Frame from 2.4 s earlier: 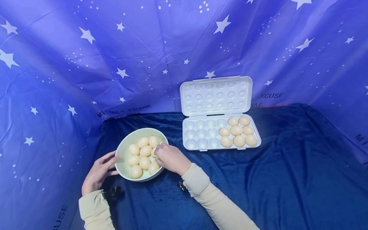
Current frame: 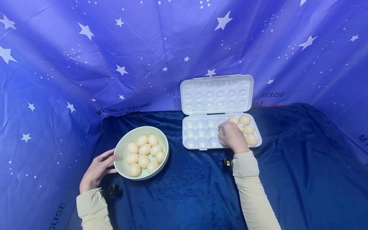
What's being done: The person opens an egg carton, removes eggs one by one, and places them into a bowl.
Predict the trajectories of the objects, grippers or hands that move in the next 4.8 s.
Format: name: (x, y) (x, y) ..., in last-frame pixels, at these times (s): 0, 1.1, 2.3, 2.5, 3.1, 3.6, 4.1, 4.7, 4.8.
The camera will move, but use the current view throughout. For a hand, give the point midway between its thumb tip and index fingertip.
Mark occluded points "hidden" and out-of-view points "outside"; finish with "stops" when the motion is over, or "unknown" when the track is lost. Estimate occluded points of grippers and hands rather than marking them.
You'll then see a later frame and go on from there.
beige egg: (222, 130) (221, 126) (166, 138) (159, 148) (149, 156) (149, 158) stops
right hand: (225, 133) (225, 125) (167, 139) (158, 148) (150, 157) (151, 159) (154, 157) (171, 137) (177, 134)

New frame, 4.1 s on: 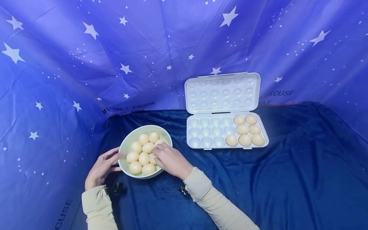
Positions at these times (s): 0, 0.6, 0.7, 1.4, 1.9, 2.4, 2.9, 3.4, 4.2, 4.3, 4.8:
beige egg: (239, 120) (239, 120) (239, 120) (239, 120) (238, 120) (237, 120) (237, 120) (238, 119) (219, 116) (215, 117) (188, 124)
right hand: (158, 156) (175, 136) (181, 133) (217, 118) (232, 118) (240, 119) (241, 119) (243, 115) (223, 114) (218, 114) (192, 122)

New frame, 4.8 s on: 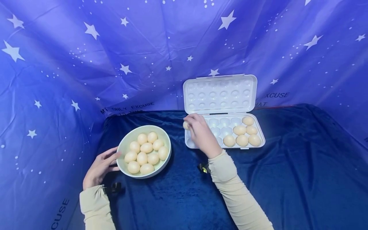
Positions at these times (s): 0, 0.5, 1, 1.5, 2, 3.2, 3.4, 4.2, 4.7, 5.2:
beige egg: (187, 125) (164, 140) (156, 151) (157, 156) (159, 157) stops
beige egg: (229, 141) (229, 141) (229, 141) (229, 141) (229, 141) (229, 141) (229, 141) (228, 138) (222, 133) (212, 134)
right hand: (191, 122) (167, 139) (157, 155) (159, 162) (160, 157) (220, 136) (226, 137) (232, 139) (225, 133) (214, 134)

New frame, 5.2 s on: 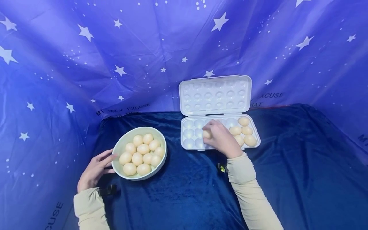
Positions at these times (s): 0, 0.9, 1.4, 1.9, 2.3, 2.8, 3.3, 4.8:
beige egg: (207, 134) (165, 136) (153, 145) (150, 148) stops
right hand: (209, 134) (165, 136) (154, 145) (152, 149) (155, 145) (175, 136) (201, 130) (237, 131)

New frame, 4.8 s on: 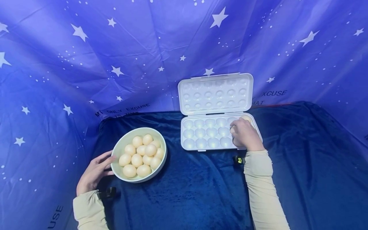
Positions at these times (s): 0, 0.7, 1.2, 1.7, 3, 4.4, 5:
beige egg: (234, 130) (234, 129) (226, 125) (199, 129) (152, 152) stops
right hand: (238, 131) (239, 127) (229, 125) (200, 130) (153, 152) (167, 141) (207, 136)

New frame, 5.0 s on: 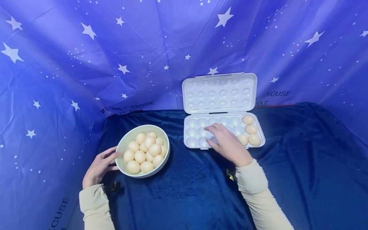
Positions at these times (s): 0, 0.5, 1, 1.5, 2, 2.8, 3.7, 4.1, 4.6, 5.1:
beige egg: (243, 139) (243, 139) (239, 140) (239, 139) (236, 135) (203, 133) (166, 137) (159, 145) (154, 149) (155, 150)
right hand: (210, 134) (237, 136) (244, 141) (243, 139) (241, 135) (205, 134) (168, 137) (160, 144) (155, 150) (160, 146)

